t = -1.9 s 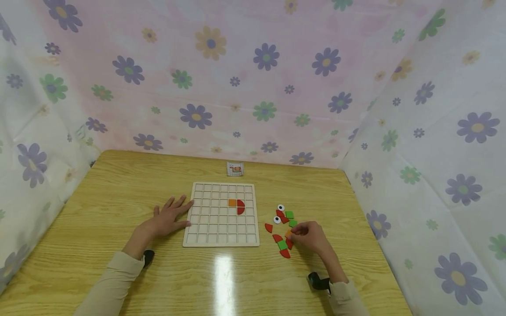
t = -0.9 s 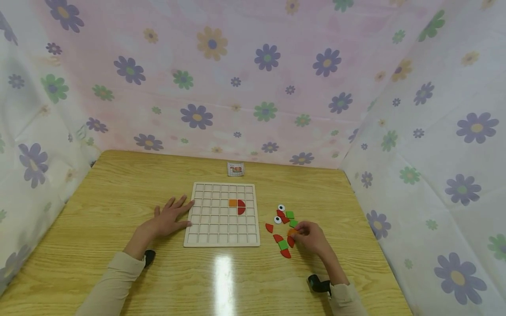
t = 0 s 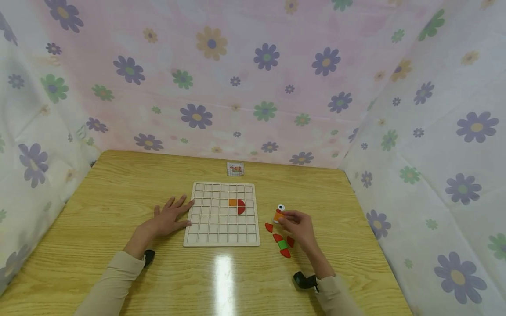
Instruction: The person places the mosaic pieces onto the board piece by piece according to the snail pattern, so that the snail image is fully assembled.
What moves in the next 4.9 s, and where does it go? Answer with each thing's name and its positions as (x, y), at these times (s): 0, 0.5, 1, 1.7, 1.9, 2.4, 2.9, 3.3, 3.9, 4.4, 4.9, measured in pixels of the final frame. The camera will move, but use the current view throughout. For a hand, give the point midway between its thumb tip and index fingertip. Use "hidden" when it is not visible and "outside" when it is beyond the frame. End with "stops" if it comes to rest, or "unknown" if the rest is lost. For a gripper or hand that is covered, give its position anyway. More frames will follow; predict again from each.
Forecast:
orange square mosaic tile: (278, 217) (260, 216) (244, 212) (234, 209) stops
right hand: (284, 217) (268, 217) (250, 210) (240, 208) (239, 208) (238, 209) (239, 209) (238, 210) (239, 210) (259, 209) (276, 225)

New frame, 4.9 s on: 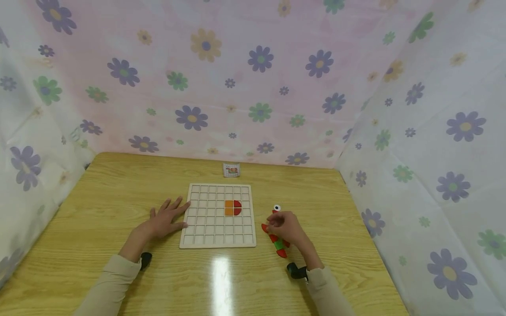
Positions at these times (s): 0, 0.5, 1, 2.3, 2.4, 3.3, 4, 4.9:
red quarter-circle mosaic tile: (265, 227) (265, 227) (265, 228) (258, 223) (256, 223) (242, 214) (236, 200) (220, 202)
right hand: (272, 226) (269, 230) (269, 231) (263, 221) (262, 220) (248, 211) (241, 198) (224, 199)

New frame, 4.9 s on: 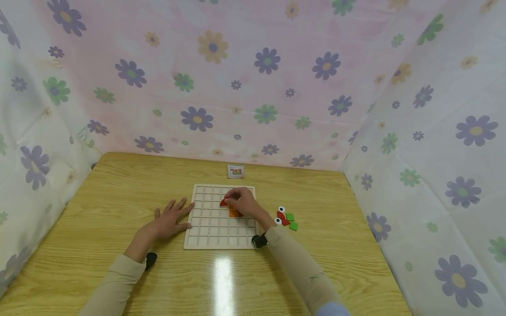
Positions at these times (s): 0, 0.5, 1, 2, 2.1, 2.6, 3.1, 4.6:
right hand: (228, 201) (229, 202) (229, 202) (229, 205) (229, 205) (228, 205) (240, 196) (282, 240)

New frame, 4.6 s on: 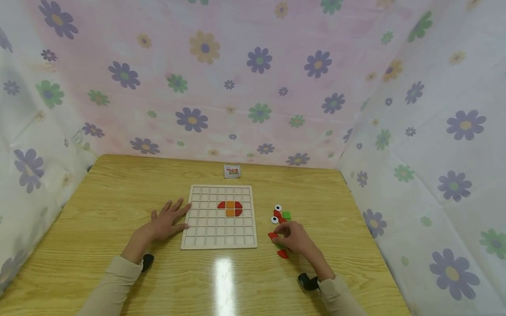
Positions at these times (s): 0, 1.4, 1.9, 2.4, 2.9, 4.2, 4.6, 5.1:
red quarter-circle mosaic tile: (273, 236) (265, 231) (261, 228) (258, 224) (250, 222) (223, 210) stops
right hand: (278, 238) (269, 231) (265, 228) (261, 222) (252, 220) (227, 209) stops

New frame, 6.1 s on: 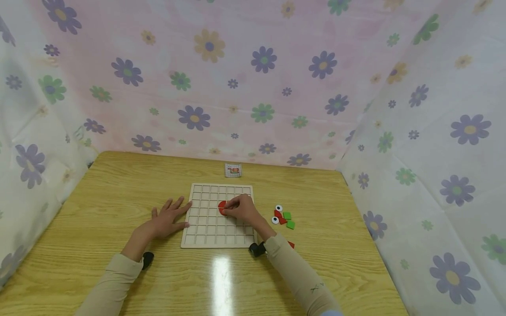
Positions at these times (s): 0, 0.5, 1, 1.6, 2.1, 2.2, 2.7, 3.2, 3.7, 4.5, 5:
red quarter-circle mosaic tile: (282, 220) (282, 220) (282, 220) (282, 220) (282, 220) (282, 220) (282, 220) (282, 220) (282, 221) (278, 224) (263, 227)
right hand: (227, 211) (227, 212) (228, 209) (240, 203) (277, 213) (283, 216) (296, 225) (293, 225) (285, 224) (282, 225) (268, 227)

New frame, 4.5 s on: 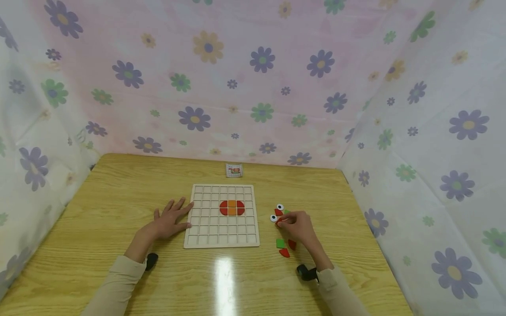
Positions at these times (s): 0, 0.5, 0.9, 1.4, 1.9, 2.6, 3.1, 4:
red quarter-circle mosaic tile: (279, 223) (264, 226) (256, 221) (244, 220) stops
right hand: (283, 223) (269, 226) (259, 221) (247, 219) (245, 220) (245, 222) (244, 222) (273, 215)

